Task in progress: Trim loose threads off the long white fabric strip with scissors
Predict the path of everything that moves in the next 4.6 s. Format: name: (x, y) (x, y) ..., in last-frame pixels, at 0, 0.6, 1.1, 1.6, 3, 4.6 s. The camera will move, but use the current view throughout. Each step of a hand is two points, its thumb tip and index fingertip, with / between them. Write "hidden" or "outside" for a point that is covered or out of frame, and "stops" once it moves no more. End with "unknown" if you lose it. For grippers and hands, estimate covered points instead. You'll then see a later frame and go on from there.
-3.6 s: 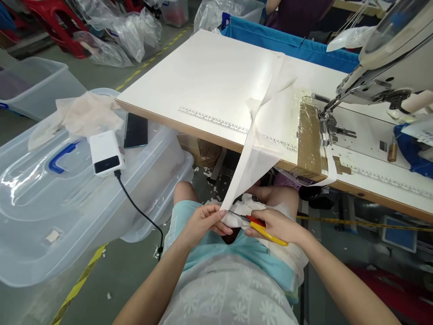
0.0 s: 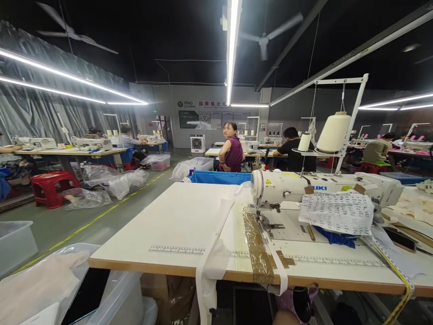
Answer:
long white fabric strip: hidden hidden (207, 273) (207, 273) (206, 268) (220, 266)

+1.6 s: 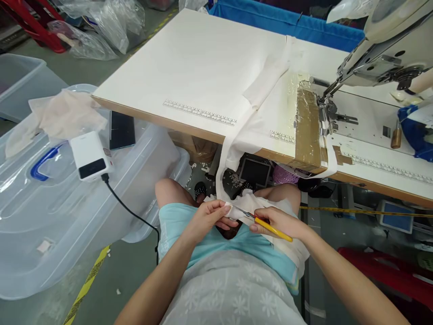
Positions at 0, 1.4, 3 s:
long white fabric strip: (235, 144) (236, 140) (254, 143)
left hand: (234, 206)/(231, 212) (246, 199)/(242, 202) (231, 201)/(226, 205)
right hand: (248, 229)/(265, 226) (248, 221)/(255, 222) unknown

